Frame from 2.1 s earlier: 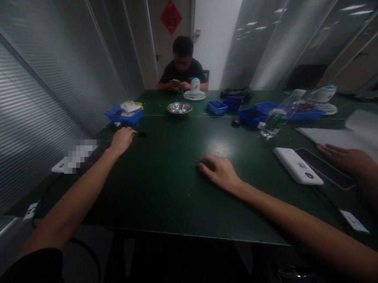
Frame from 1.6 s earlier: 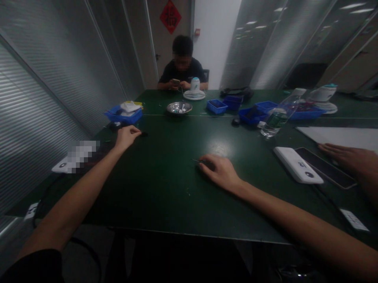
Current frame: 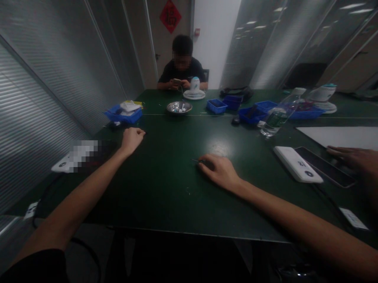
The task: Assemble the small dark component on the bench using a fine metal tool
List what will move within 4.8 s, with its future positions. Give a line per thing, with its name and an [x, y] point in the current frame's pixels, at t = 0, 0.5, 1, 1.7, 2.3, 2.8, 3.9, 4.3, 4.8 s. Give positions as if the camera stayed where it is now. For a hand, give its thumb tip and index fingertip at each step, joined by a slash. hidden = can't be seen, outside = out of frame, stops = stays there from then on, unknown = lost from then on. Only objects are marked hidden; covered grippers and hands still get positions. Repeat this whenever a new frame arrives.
small black component: [145, 134] [146, 134] [176, 152] [187, 165] [187, 166] [189, 155] [145, 135] stops
left hand: [145, 134]/[145, 134] [147, 135]/[146, 136] [174, 152]/[175, 151] [185, 168]/[189, 166] [185, 168]/[192, 153] [186, 157]/[190, 154] [140, 134]/[142, 134] [140, 134]/[140, 133] [145, 133]/[146, 130]

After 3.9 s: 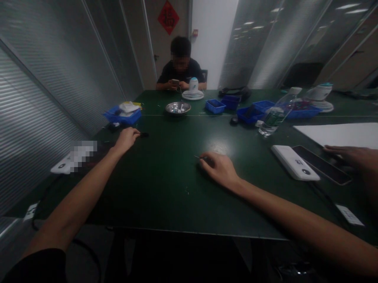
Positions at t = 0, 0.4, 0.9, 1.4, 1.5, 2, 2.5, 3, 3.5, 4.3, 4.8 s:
small black component: [144, 135] [145, 135] [145, 135] [146, 134] [146, 134] [146, 134] [146, 135] [156, 141] [188, 165] stops
fine metal tool: [198, 157] [197, 158] [197, 158] [197, 158] [197, 158] [197, 158] [197, 159] [195, 160] [194, 164] [194, 160] [196, 159]
left hand: [139, 135]/[141, 135] [139, 135]/[139, 133] [144, 134]/[145, 131] [145, 136]/[145, 132] [145, 135]/[145, 132] [144, 135]/[147, 133] [148, 136]/[148, 136] [156, 141]/[156, 140] [187, 168]/[190, 163] [187, 170]/[195, 152] [184, 168]/[187, 165]
right hand: [203, 161]/[201, 159] [203, 162]/[201, 159] [202, 162]/[200, 159] [202, 162]/[201, 159] [202, 162]/[201, 159] [202, 162]/[201, 159] [202, 163]/[201, 160] [201, 164]/[199, 161] [200, 169]/[198, 165] [200, 165]/[197, 162] [201, 164]/[199, 161]

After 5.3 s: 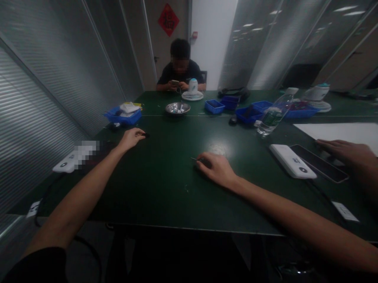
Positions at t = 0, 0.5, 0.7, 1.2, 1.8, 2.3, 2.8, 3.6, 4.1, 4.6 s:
small black component: [146, 135] [144, 135] [144, 135] [144, 135] [144, 135] [145, 134] [145, 135] [174, 150] [187, 163] [187, 164]
left hand: [146, 139]/[147, 135] [140, 135]/[139, 135] [141, 135]/[140, 133] [142, 133]/[143, 132] [142, 132]/[143, 130] [145, 136]/[145, 133] [144, 136]/[144, 133] [171, 152]/[175, 150] [185, 165]/[191, 161] [185, 165]/[190, 162]

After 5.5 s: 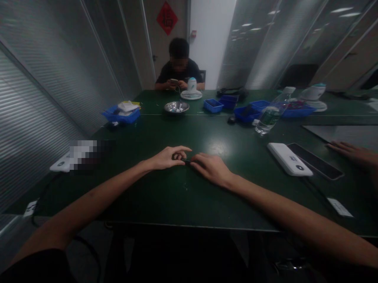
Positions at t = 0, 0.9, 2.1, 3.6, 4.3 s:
small black component: [187, 163] [187, 164] [158, 140] [143, 134] [143, 134]
left hand: [185, 165]/[192, 152] [186, 167]/[193, 153] [156, 143]/[157, 140] [143, 132]/[143, 130] [144, 134]/[143, 131]

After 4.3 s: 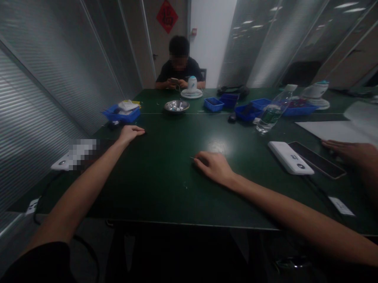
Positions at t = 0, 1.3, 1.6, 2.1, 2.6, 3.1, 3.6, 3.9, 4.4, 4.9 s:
small black component: [144, 133] [151, 136] [181, 159] [184, 165] [186, 165] [185, 160] [143, 132] stops
left hand: [145, 133]/[144, 130] [152, 136]/[152, 135] [179, 159]/[180, 157] [182, 168]/[186, 164] [183, 168]/[192, 147] [180, 161]/[186, 158] [144, 135]/[146, 131] [138, 134]/[142, 131] [138, 130]/[138, 130] [142, 132]/[144, 130]

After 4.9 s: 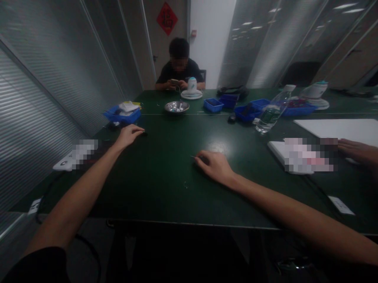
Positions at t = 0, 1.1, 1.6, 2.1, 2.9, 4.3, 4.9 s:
small black component: [144, 134] [160, 140] [186, 162] [188, 165] [189, 166] [147, 134] [148, 133]
fine metal tool: [193, 156] [193, 158] [191, 162] [190, 164] hidden [190, 161] [190, 161]
left hand: [143, 132]/[144, 131] [159, 142]/[160, 141] [184, 166]/[186, 163] [185, 168]/[189, 164] [188, 169]/[194, 158] [143, 134]/[140, 133] [149, 135]/[148, 132]
right hand: [198, 160]/[197, 160] [197, 161]/[196, 160] [197, 166]/[195, 165] [194, 168]/[191, 166] [193, 167]/[190, 164] [195, 164]/[194, 163] [195, 164]/[194, 163]

